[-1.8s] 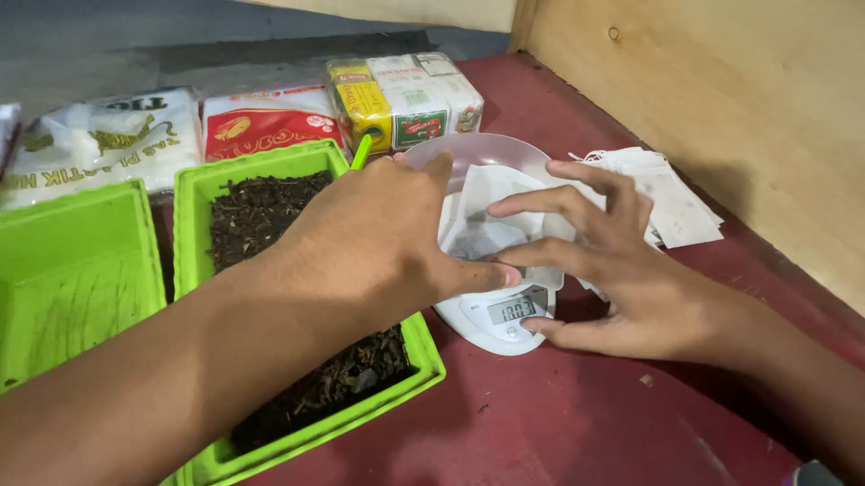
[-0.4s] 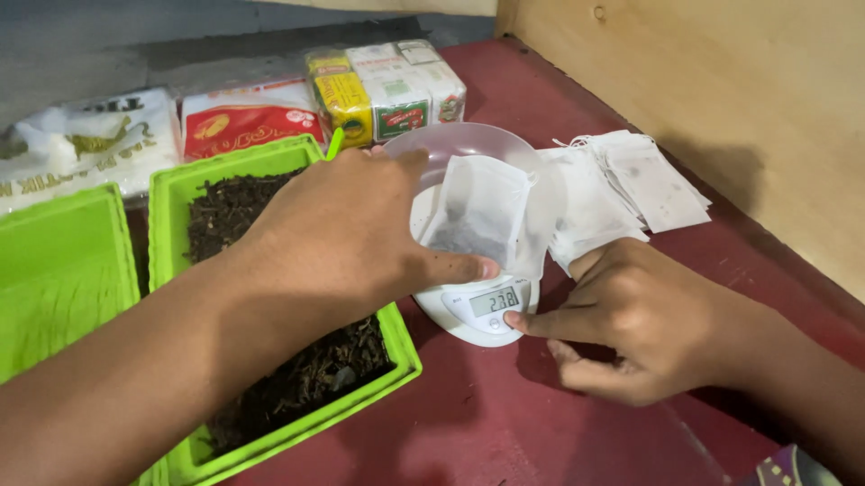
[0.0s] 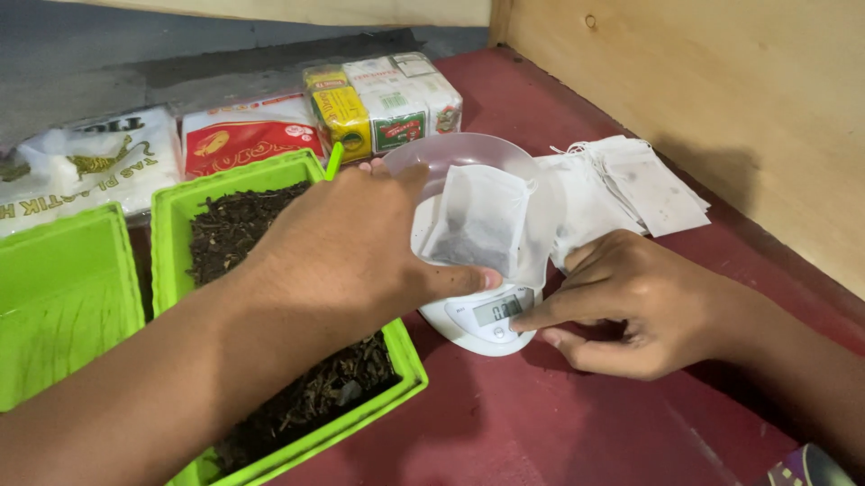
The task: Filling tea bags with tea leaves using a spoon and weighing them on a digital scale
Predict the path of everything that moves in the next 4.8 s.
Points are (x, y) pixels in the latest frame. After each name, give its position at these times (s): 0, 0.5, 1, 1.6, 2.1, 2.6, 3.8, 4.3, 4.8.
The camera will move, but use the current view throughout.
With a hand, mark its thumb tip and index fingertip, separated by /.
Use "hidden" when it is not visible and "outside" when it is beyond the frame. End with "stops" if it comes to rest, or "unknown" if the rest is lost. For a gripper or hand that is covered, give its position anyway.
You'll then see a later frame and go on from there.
left hand: (496, 283)/(443, 195) (492, 277)/(469, 207) (497, 277)/(415, 209) (496, 277)/(412, 214) (498, 279)/(417, 209) (499, 280)/(416, 202) (422, 446)/(387, 464) unknown
right hand: (542, 335)/(511, 327) (532, 332)/(515, 318) (532, 336)/(503, 316) (544, 311)/(516, 297) (542, 319)/(509, 303) (538, 268)/(496, 238) (536, 279)/(500, 236) (528, 257)/(473, 210) (461, 218)/(473, 180)

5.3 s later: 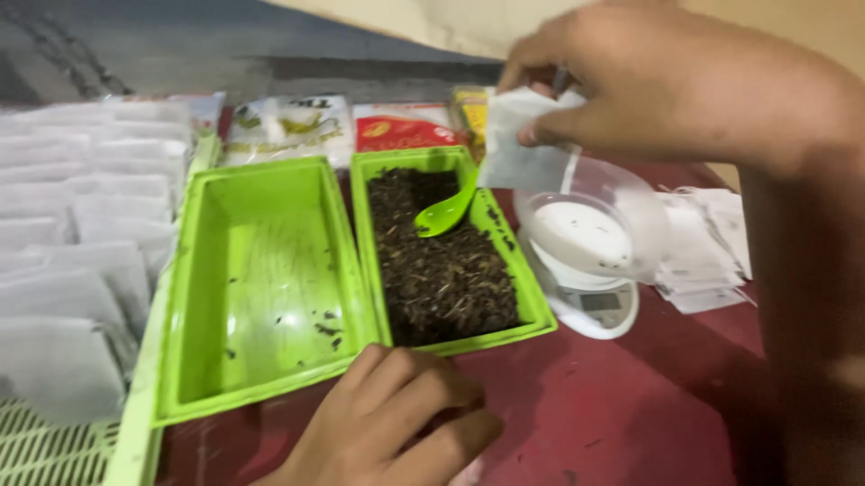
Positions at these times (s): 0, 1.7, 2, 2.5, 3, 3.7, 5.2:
white drawstring tea bag: (527, 142) outside outside hidden hidden hidden hidden
white drawstring tea bag: (723, 223) (723, 223) (723, 223) (723, 223) (784, 242) (760, 225) (481, 241)
left hand: (484, 445)/(494, 411) outside outside (137, 232)/(147, 229) (583, 422)/(592, 395) (484, 336)/(474, 258) (458, 229)/(436, 237)

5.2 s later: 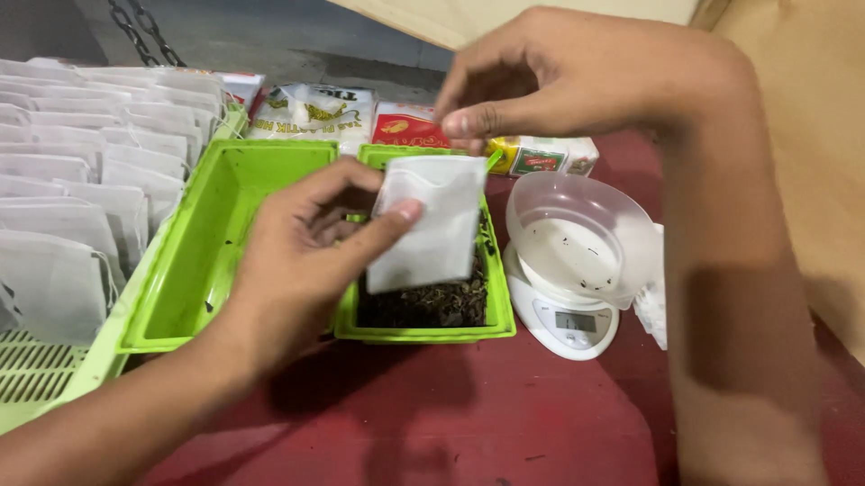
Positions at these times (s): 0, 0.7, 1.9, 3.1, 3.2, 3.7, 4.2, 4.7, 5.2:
white drawstring tea bag: (427, 224) (339, 210) (349, 250) (368, 286) (359, 293) (355, 297) (362, 298) (361, 280) (366, 244)
green plastic spoon: (493, 159) (452, 180) (424, 202) (466, 166) (467, 155) (445, 161) (434, 170) (424, 155) (402, 145)
left hand: (416, 213)/(396, 218) (316, 171)/(321, 159) (344, 204)/(348, 201) (382, 232)/(381, 240) (388, 239)/(357, 254) (397, 253)/(360, 256) (393, 256)/(391, 249) (394, 242)/(395, 244) (385, 239)/(344, 185)
right hand: (449, 133)/(440, 128) (483, 154)/(487, 156) (446, 195)/(432, 189) (486, 125)/(467, 145) (492, 111)/(475, 133) (462, 110)/(451, 126) (454, 120)/(441, 131) (448, 103)/(433, 116) (467, 94)/(411, 109)

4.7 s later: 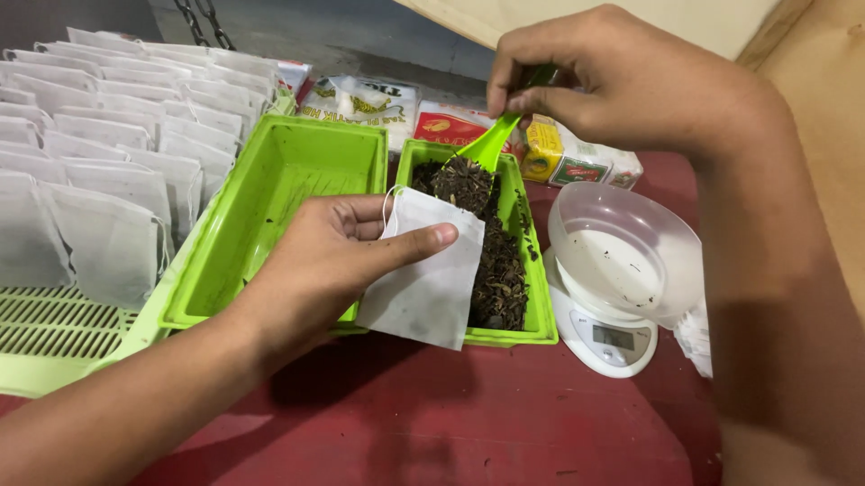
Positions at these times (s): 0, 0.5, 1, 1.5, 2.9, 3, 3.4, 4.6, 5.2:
white drawstring tea bag: (424, 269) (429, 232) (426, 215) (422, 218) (416, 229) (417, 225) (411, 227) (406, 211) (380, 205)
green plastic spoon: (484, 151) (465, 139) (450, 153) (439, 135) (516, 127) (516, 192) (508, 211) (485, 156) (463, 213)
left hand: (450, 236)/(448, 238) (446, 231)/(396, 175) (431, 207)/(439, 169) (417, 192)/(440, 179) (422, 203)/(426, 188) (423, 217)/(439, 202) (419, 211)/(436, 197) (407, 191)/(430, 192) (382, 179)/(399, 159)
right hand: (515, 101)/(499, 113) (539, 92)/(480, 103) (464, 135)/(446, 134) (480, 116)/(468, 114) (530, 108)/(546, 107) (535, 157)/(536, 167) (532, 182)/(516, 191) (517, 137)/(516, 143) (474, 192)/(464, 203)

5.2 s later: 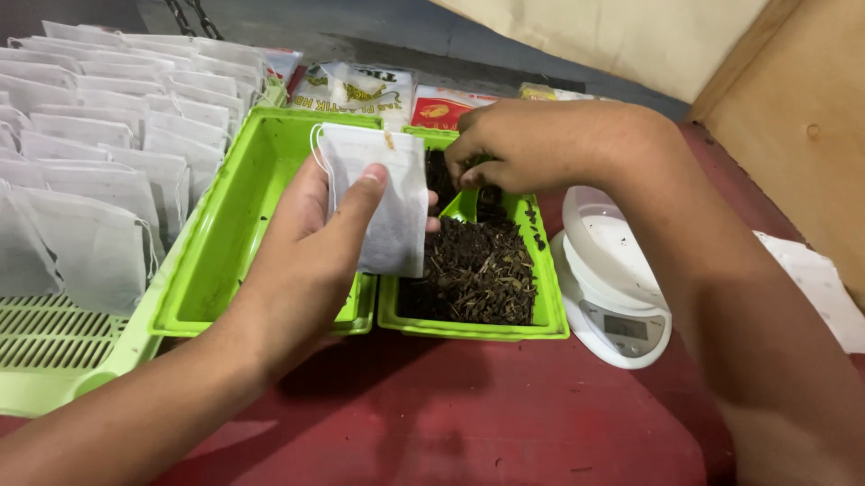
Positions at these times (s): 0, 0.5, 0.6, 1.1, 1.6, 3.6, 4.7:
white drawstring tea bag: (377, 200) (410, 223) (414, 231) (423, 245) (424, 233) (406, 206) (484, 234)
green plastic spoon: (465, 204) (499, 160) (509, 156) (538, 113) (519, 106) (499, 84) hidden
left hand: (379, 172)/(396, 150) (413, 203)/(398, 197) (419, 206)/(406, 196) (431, 217)/(443, 212) (430, 208)/(443, 206) (405, 174)/(414, 183) (503, 223)/(522, 222)
right hand: (476, 182)/(466, 194) (513, 135)/(514, 144) (530, 129)/(523, 143) (568, 80)/(560, 97) (542, 79)/(538, 92) (530, 73)/(529, 66) (535, 238)/(588, 235)

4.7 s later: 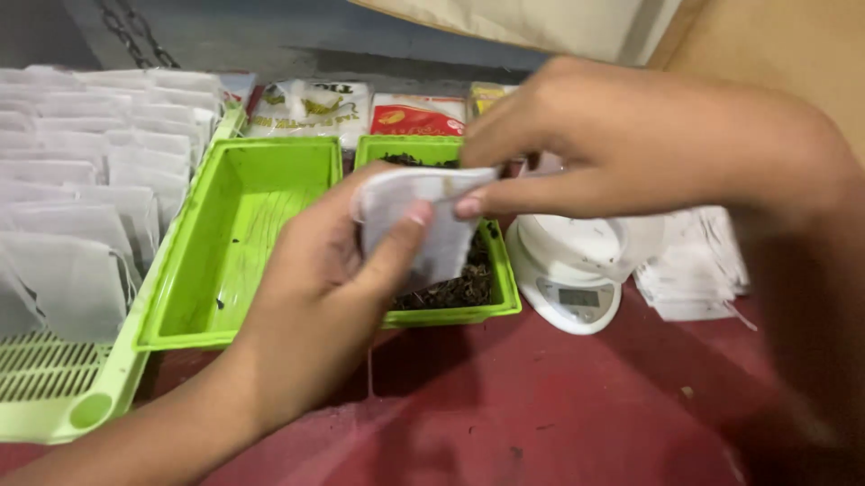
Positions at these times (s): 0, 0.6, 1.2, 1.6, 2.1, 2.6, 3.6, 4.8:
white drawstring tea bag: (426, 223) (607, 203) (594, 220) (569, 214) stops
left hand: (428, 211)/(450, 208) (593, 165)/(590, 173) (598, 174)/(608, 171) (551, 193)/(559, 167) (393, 242)/(371, 206) (484, 331)/(514, 344) (473, 326)/(497, 301) (479, 318)/(501, 302)
right hand: (461, 220)/(511, 213) (687, 169)/(680, 151) (722, 179)/(719, 181) (670, 204)/(670, 205) (628, 232)/(618, 238) (635, 228)/(625, 225) (577, 327)/(575, 253) (594, 234)/(581, 178)

